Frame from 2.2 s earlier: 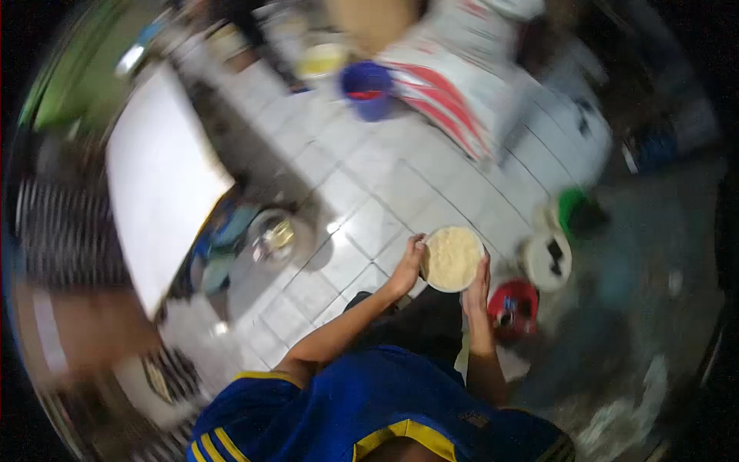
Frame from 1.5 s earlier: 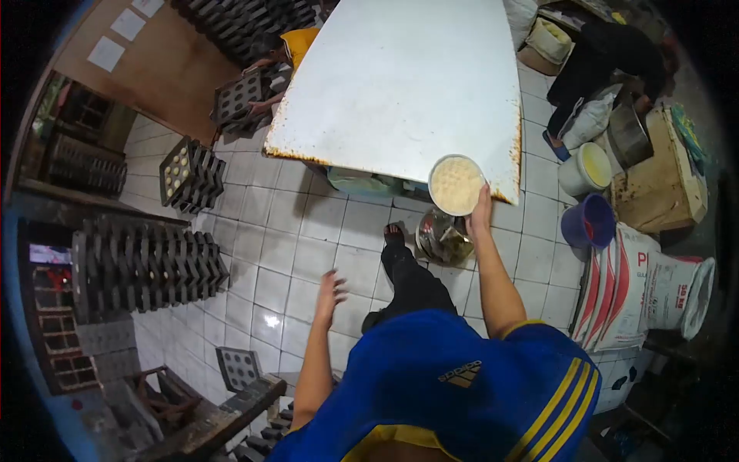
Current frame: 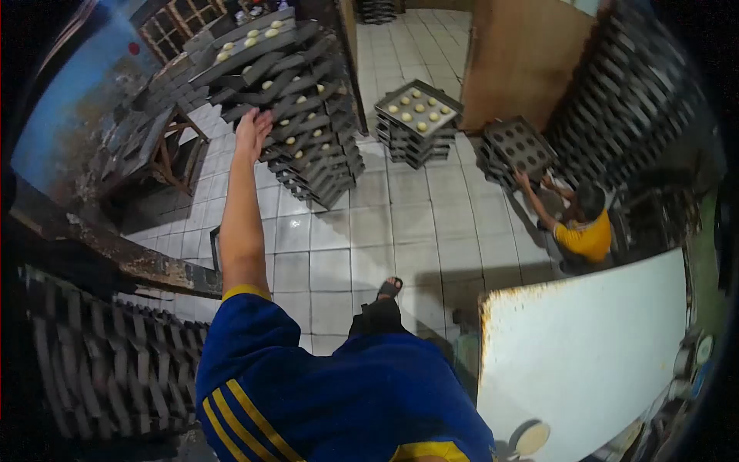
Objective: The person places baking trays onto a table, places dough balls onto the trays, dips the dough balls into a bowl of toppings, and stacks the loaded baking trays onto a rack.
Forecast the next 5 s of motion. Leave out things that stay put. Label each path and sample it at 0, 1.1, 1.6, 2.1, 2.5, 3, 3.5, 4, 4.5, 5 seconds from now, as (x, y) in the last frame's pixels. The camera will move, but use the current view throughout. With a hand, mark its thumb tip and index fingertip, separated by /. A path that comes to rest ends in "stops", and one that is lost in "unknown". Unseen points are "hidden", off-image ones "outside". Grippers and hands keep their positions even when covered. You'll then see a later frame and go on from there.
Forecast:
square metal tray with nine dough balls: (246, 45) (261, 26) (445, 147) (546, 339) (540, 349) (549, 348) (546, 350) (541, 350) (548, 347) (552, 343)
left hand: (253, 108)/(260, 108) (232, 61)/(237, 61) (352, 137)/(359, 139) (524, 277)/(532, 266) (531, 288)/(535, 280) (535, 297)/(541, 285) stops
right hand: (564, 398)/(564, 397) (539, 417)/(537, 415) (555, 406)/(554, 399) (536, 447)/(535, 449) (546, 432)/(545, 434) (556, 412)/(551, 413) (542, 384)/(547, 381) (543, 434)/(542, 437) (547, 371)/(546, 370) (535, 352)/(544, 349)

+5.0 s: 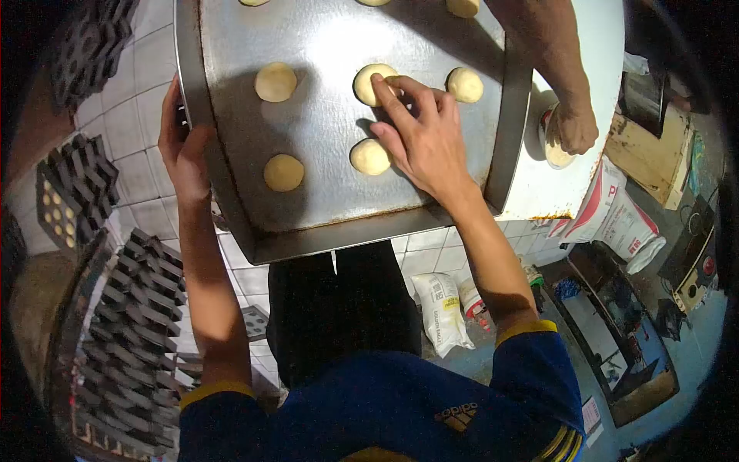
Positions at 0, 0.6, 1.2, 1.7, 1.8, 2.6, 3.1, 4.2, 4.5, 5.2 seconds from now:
square metal tray with nine dough balls: (364, 85) (371, 84) (372, 101) (360, 128) (359, 130) (373, 125) (349, 145) (344, 151) (348, 143) (372, 119)
left hand: (204, 125)/(183, 74) (201, 122)/(177, 81) (211, 235)/(189, 191) (247, 234)/(209, 198) (247, 232)/(208, 198) (247, 235)/(208, 199) (242, 231)/(201, 208) (244, 237)/(205, 205) (244, 234)/(201, 208) (244, 233)/(204, 201)
right hand: (377, 123)/(378, 87) (554, 148)/(558, 147) (563, 162)/(558, 155) (375, 179)/(373, 169) (378, 191)/(372, 181) (556, 148)/(562, 143) (511, 194)/(506, 180) (317, 231)/(290, 191) (576, 147)/(583, 141) (515, 181)/(511, 170)

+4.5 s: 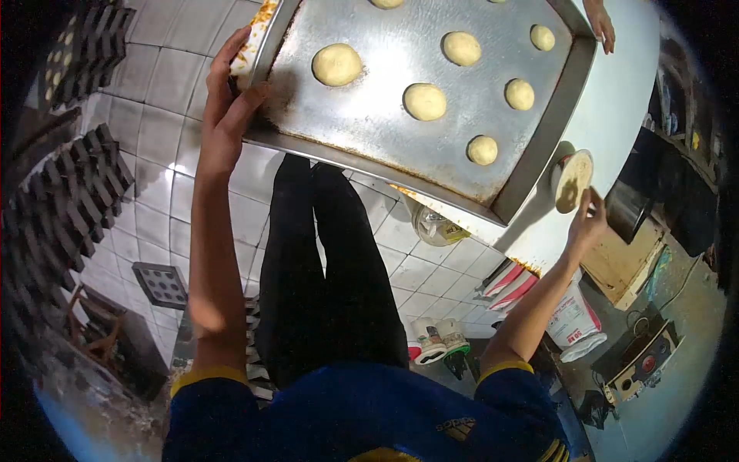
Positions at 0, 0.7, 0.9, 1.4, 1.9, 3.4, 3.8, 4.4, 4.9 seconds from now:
left hand: (266, 87)/(247, 29) (268, 85)/(251, 32) (269, 86)/(252, 32) (268, 85)/(253, 32) (271, 83)/(257, 32) (259, 86)/(237, 27) (260, 88)/(239, 30) (259, 98)/(244, 40) (259, 104)/(263, 50)
right hand: (587, 189)/(591, 188) (548, 181)/(543, 174) (504, 161)/(506, 152) (479, 193)/(492, 150) (571, 186)/(574, 175) outside (365, 2)/outside (559, 48)/(573, 9) (509, 212)/(525, 193)

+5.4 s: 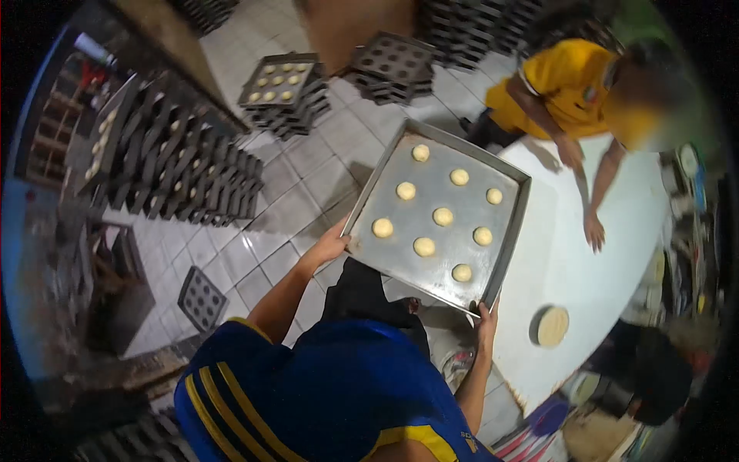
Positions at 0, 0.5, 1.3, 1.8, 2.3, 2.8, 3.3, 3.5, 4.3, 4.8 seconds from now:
square metal tray with nine dough balls: (440, 216) (294, 106) (277, 75) stops
square metal tray with nine dough balls: (102, 141) (102, 141) (102, 141) (102, 141) (113, 137) (132, 118) (461, 219) (500, 245) (505, 241) (505, 241)
left hand: (348, 237)/(351, 213) (247, 154)/(244, 144) (249, 101)/(244, 109) (115, 197)/(120, 194) (99, 167)/(105, 165) (154, 202)/(151, 198) (350, 212)/(360, 201) (419, 220)/(427, 214) (198, 272)/(191, 268) (74, 363)/(65, 372)
right hand: (482, 305)/(491, 290) (347, 106)/(350, 95) (313, 63)/(318, 59) (329, 101)/(332, 110) (354, 141)/(356, 151) (287, 149)/(295, 147) (443, 308)/(441, 303) (475, 316)/(472, 312) (365, 281)/(366, 290) (206, 185)/(215, 186)

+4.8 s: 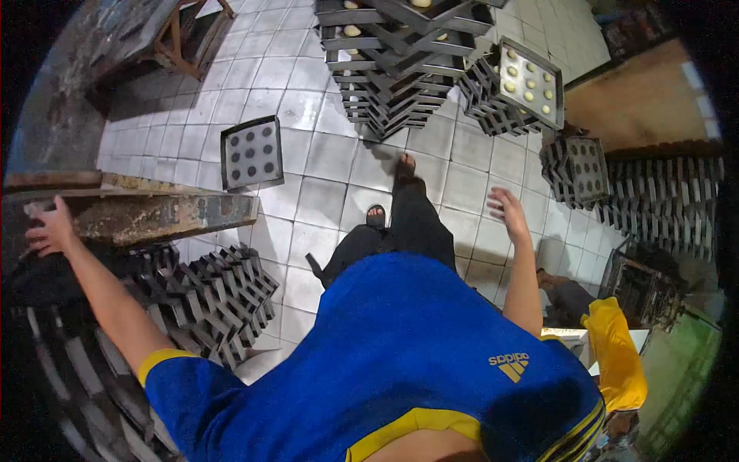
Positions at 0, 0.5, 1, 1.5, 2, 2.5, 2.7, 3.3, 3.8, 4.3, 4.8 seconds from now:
tall crisscrossed stack of trays with dough balls: (393, 58) (393, 58) (400, 51) (380, 92) (366, 116) (386, 105) stops
left hand: (54, 191)/(29, 206) (61, 188)/(30, 220) (63, 189)/(33, 222) (61, 182)/(34, 221) (85, 167)/(57, 168) (415, 289)/(411, 275) (482, 345)/(481, 337) (457, 400)/(459, 396) (460, 390)/(460, 386) (462, 391)/(462, 387) (455, 393)/(456, 389)
right hand: (499, 190)/(493, 188) (412, 40)/(424, 19) (418, 22)/(419, 15) (426, 102)/(424, 88) (431, 217)/(429, 198) (538, 375)/(541, 372) (518, 437)/(518, 436) (512, 439)/(510, 439) (543, 385)/(543, 384) (540, 405)/(543, 405) (512, 427)/(511, 428)

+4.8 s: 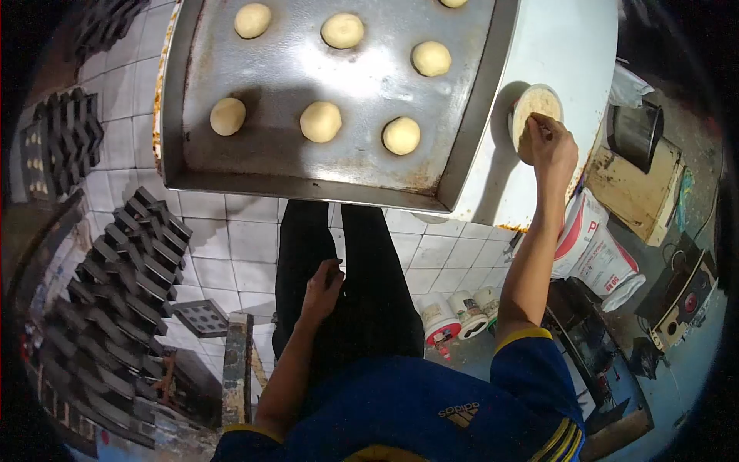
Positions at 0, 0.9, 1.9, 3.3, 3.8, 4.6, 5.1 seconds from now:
left hand: (340, 275)/(338, 263) (334, 276)/(335, 265) (330, 278)/(330, 266) (326, 276)/(326, 264) (329, 275)/(328, 263) (332, 274)/(331, 263) (322, 275)/(319, 263)
right hand: (533, 120)/(540, 117) (433, 71)/(437, 57) (500, 140)/(500, 134) (462, 119)/(461, 111) (321, 157)/(307, 128) (527, 136)/(535, 132) (243, 139)/(244, 128)

